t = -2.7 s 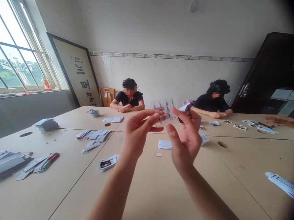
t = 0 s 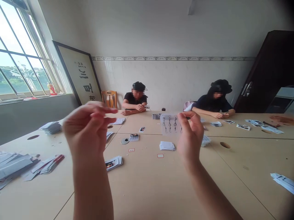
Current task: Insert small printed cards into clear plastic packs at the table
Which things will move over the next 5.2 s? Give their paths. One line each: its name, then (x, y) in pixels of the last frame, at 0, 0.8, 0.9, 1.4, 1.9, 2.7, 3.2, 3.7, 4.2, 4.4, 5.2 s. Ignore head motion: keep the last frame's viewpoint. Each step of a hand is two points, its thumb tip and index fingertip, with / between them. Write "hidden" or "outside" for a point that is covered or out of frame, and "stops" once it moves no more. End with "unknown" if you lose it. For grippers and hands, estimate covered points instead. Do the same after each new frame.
clear plastic pack with dark patterned contents: (170, 123) (172, 127) (171, 127) (172, 126) (174, 127) (176, 129) (177, 127) (173, 131) (172, 132) stops
small printed card with white back: (188, 108) (195, 111) (197, 112) (197, 116) (197, 116) (198, 115) (198, 114) (194, 117) stops
left hand: (107, 110)/(109, 110) (165, 119)/(163, 120) (165, 119)/(162, 120) (163, 119)/(163, 119) (164, 122)/(169, 125) (169, 122)/(170, 120) (170, 124)/(170, 121) (167, 119)/(167, 115) (166, 122)/(164, 123) (165, 123)/(162, 124) (164, 120)/(162, 121)
right hand: (181, 114)/(180, 119) (184, 118)/(183, 124) (184, 120)/(183, 126) (182, 124)/(183, 129) (185, 123)/(186, 130) (190, 122)/(189, 130) (191, 121)/(191, 128) (184, 128)/(186, 133) (184, 131)/(185, 135) (182, 130)/(183, 135) (183, 128)/(185, 133)

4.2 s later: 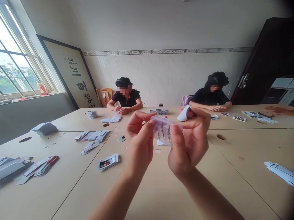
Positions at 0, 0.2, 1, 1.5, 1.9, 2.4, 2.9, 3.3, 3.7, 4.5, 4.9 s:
clear plastic pack with dark patterned contents: (163, 130) (162, 130) (163, 130) (164, 130) (164, 129) (166, 128) (167, 126) (166, 120) (169, 121) (167, 123) (166, 123)
small printed card with white back: (185, 114) (183, 114) (184, 113) (185, 113) (185, 111) (187, 111) (190, 105) (186, 99) (176, 100) (173, 101) (173, 101)
left hand: (157, 119)/(154, 120) (156, 119)/(152, 122) (155, 117)/(153, 117) (157, 117)/(155, 116) (156, 117)/(156, 114) (157, 113)/(157, 113) (161, 116)/(157, 112) (169, 123)/(163, 110) (172, 125)/(168, 116) (168, 128)/(166, 123) (169, 128)/(166, 123)
right hand: (175, 128)/(176, 132) (173, 127)/(174, 132) (174, 125)/(176, 130) (176, 126)/(177, 132) (178, 122)/(180, 128) (178, 122)/(181, 128) (179, 115)/(180, 124) (176, 108)/(174, 105) (166, 114)/(167, 111) (169, 117)/(168, 114) (166, 117)/(167, 114)

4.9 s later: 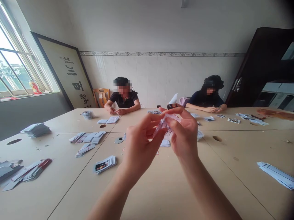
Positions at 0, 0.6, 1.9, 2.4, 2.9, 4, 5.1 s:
small printed card with white back: (173, 102) (170, 101) (173, 102) (173, 104) (176, 105) (174, 107) (185, 97)
left hand: (168, 129)/(165, 124) (167, 128)/(165, 122) (166, 129)/(165, 124) (165, 128)/(165, 124) (167, 131)/(170, 126) (165, 127)/(168, 122) (166, 125)/(161, 113)
right hand: (165, 118)/(166, 115) (166, 119)/(165, 114) (166, 120)/(167, 115) (167, 117)/(167, 115) (169, 119)/(170, 117) (170, 115)/(172, 110) (179, 110)/(179, 104)

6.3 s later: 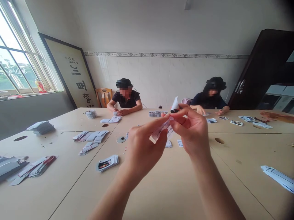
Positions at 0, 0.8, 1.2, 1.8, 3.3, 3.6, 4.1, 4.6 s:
clear plastic pack with dark patterned contents: (164, 128) (163, 130) (164, 132) (164, 132) stops

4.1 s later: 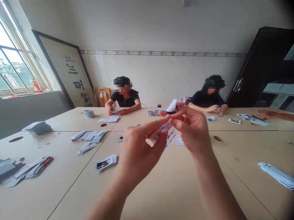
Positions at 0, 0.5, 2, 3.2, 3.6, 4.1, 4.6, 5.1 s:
clear plastic pack with dark patterned contents: (164, 133) (164, 133) (167, 130) (163, 120) (162, 119) (160, 121) stops
small printed card with white back: (172, 108) (171, 105) (175, 104) (181, 103) (179, 107) (177, 109) stops
left hand: (163, 133)/(171, 118) (163, 133)/(173, 117) (167, 130)/(171, 113) (163, 116)/(153, 114) (157, 113)/(151, 113) (154, 113)/(150, 114) (152, 112)/(149, 114) (154, 112)/(152, 113)
right hand: (169, 121)/(173, 121) (170, 120)/(172, 120) (170, 116)/(173, 113) (170, 114)/(172, 119) (162, 121)/(163, 124) stops

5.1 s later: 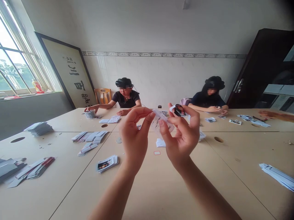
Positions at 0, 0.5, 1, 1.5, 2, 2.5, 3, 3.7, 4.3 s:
right hand: (162, 121)/(163, 125) (162, 120)/(165, 126) (163, 119)/(167, 126) (164, 119)/(167, 126) (164, 119)/(167, 126) (164, 121)/(167, 128) stops

